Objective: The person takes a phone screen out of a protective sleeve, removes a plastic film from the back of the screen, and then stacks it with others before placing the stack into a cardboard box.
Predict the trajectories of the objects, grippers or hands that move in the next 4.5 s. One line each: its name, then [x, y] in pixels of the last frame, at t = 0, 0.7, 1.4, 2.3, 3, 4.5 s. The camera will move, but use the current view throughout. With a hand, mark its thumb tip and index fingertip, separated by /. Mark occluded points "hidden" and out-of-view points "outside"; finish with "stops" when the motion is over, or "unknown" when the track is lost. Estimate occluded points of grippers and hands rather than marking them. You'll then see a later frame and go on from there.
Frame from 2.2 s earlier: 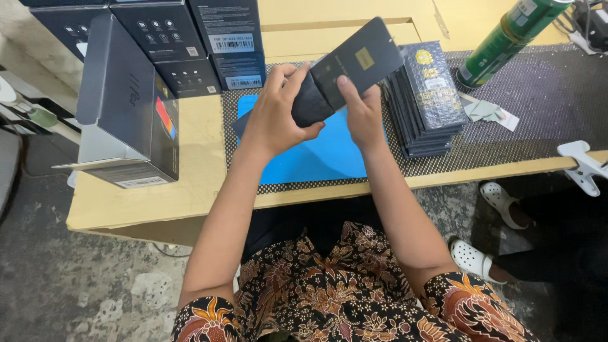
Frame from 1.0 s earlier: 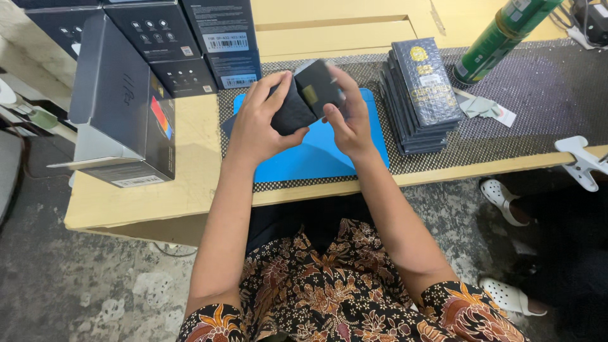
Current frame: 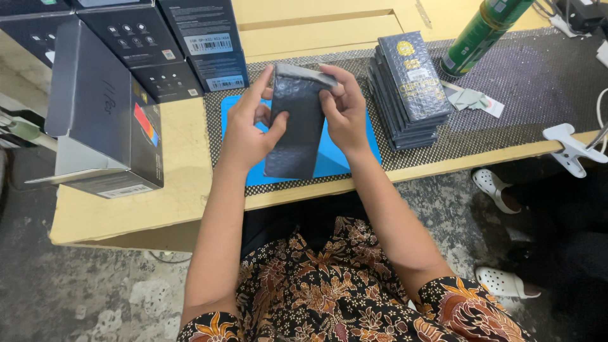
left hand: [283, 114]/[267, 68] [280, 119]/[288, 98] [281, 118]/[288, 101] [279, 118]/[287, 101] [279, 118]/[287, 101] [277, 110]/[282, 95]
right hand: [325, 90]/[326, 68] [314, 102]/[307, 102] [311, 103]/[307, 100] [311, 103]/[307, 100] [311, 104]/[306, 102] [310, 104]/[303, 87]

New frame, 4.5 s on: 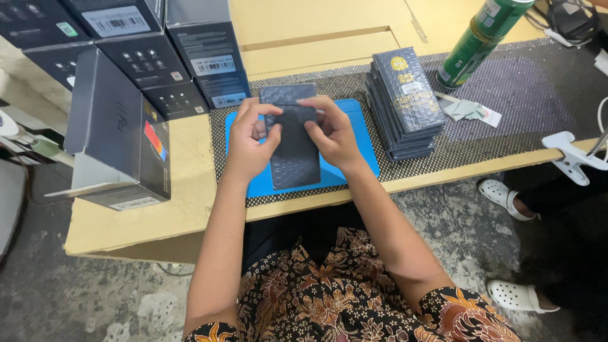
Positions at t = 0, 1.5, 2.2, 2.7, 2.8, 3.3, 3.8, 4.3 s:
dark bubble-wrap sleeve: [293, 137] [409, 74] [414, 82] [419, 78] [425, 75] hidden hidden hidden
stack of sleeved phone screens: [405, 104] [405, 104] [405, 104] [420, 93] [425, 85] [316, 104] [305, 114] [304, 115]
left hand: [276, 126]/[281, 112] [405, 95]/[376, 67] [415, 102]/[374, 86] [432, 98]/[383, 88] [429, 100]/[386, 81] [319, 147]/[273, 89] [320, 159]/[285, 112] [317, 155]/[269, 107]
right hand: [308, 119]/[301, 104] [432, 88]/[445, 65] [418, 94]/[420, 103] [416, 97]/[411, 103] [414, 99]/[412, 99] [314, 147]/[323, 102] [313, 157]/[330, 94] [313, 150]/[325, 100]

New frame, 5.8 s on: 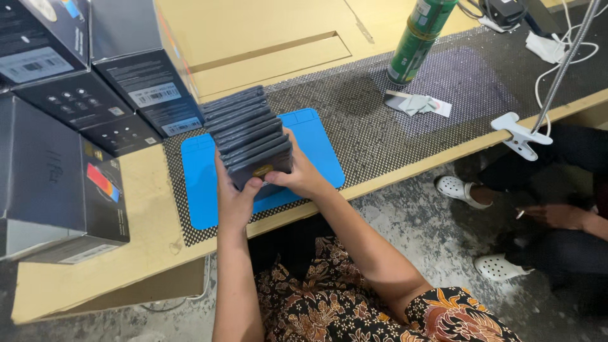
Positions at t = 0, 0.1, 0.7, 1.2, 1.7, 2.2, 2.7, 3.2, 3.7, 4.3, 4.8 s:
left hand: [262, 180]/[220, 137] [261, 177]/[219, 134] [266, 179]/[223, 137] [265, 183]/[221, 138] [249, 186]/[211, 136] stops
right hand: [265, 177]/[267, 127] [264, 175]/[268, 126] [264, 177]/[268, 127] [264, 181]/[270, 123] [265, 185]/[276, 111] [263, 181]/[275, 119] [269, 196]/[273, 110] [268, 190]/[261, 119] [268, 188]/[261, 122] stops

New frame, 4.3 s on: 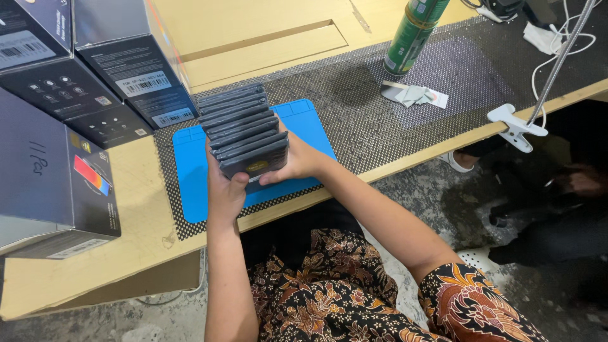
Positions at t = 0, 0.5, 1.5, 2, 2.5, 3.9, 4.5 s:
stack of sleeved phone screens: [244, 133] [244, 133] [243, 137] [266, 133] [262, 127] [383, 103] [384, 108]
open dark cardboard box marked 11 Pcs: [53, 176] [53, 176] [53, 176] [53, 176] [46, 189] [222, 135] [222, 135]
left hand: [245, 182]/[213, 124] [246, 181]/[215, 124] [251, 199]/[204, 150] [164, 278]/[145, 232] [31, 247]/[12, 258] [336, 140]/[314, 112] [398, 155]/[363, 96]
right hand: [263, 179]/[251, 120] [260, 181]/[252, 117] [261, 179]/[255, 116] [272, 171]/[267, 148] [267, 162]/[265, 140] [415, 122]/[358, 92] [396, 161]/[349, 111]

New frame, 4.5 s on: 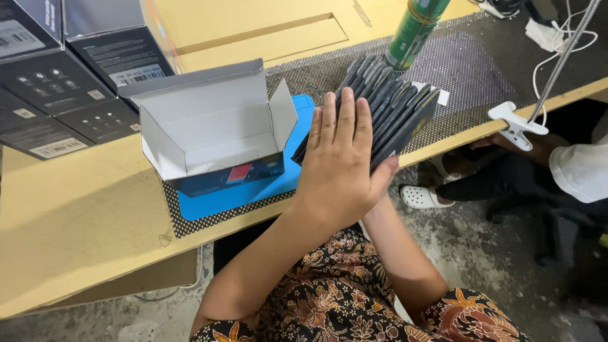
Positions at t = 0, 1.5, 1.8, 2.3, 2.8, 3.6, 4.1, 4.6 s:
stack of sleeved phone screens: [385, 109] [225, 71] [223, 97] [244, 105] [238, 123] [204, 149] [200, 152] [205, 143]
open dark cardboard box marked 11 Pcs: [217, 138] [213, 164] [215, 166] [225, 138] [242, 140] [224, 148] stops
left hand: [398, 159]/[364, 96] [159, 189]/[158, 124] [166, 180]/[149, 105] [190, 153]/[150, 79] [203, 146]/[192, 91] [182, 196]/[142, 150] [179, 213]/[141, 125] [198, 153]/[182, 110]
right hand: [397, 164]/[348, 110] [259, 144]/[247, 72] [262, 155]/[236, 60] [284, 156]/[256, 71] [277, 167]/[256, 93] [243, 185]/[216, 111] [242, 187]/[218, 119] [238, 185]/[215, 114]

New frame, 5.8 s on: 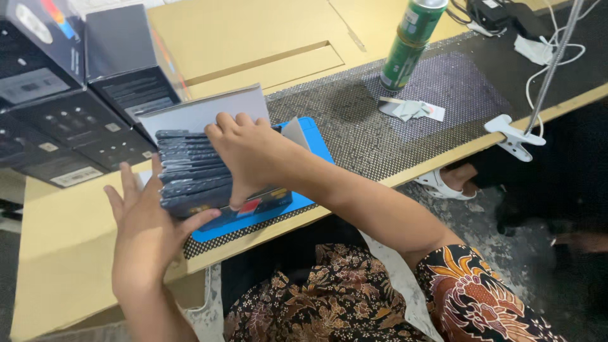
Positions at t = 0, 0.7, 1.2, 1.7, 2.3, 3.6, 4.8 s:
stack of sleeved phone screens: [201, 171] [200, 169] [215, 171] [216, 149] [228, 137] [306, 93] [345, 113]
open dark cardboard box marked 11 Pcs: [223, 171] [223, 168] [225, 166] [229, 167] [229, 167] [229, 167] [196, 167]
left hand: [220, 213]/[157, 156] [218, 207]/[161, 156] [216, 207]/[165, 154] [216, 192]/[163, 140] [260, 183]/[177, 116] [307, 145]/[249, 83] [202, 213]/[216, 204]
right hand: [235, 210]/[218, 141] [184, 220]/[158, 116] [243, 218]/[211, 126] [251, 193]/[231, 114] [259, 189]/[252, 105] [294, 162]/[292, 119] [345, 114]/[344, 122]

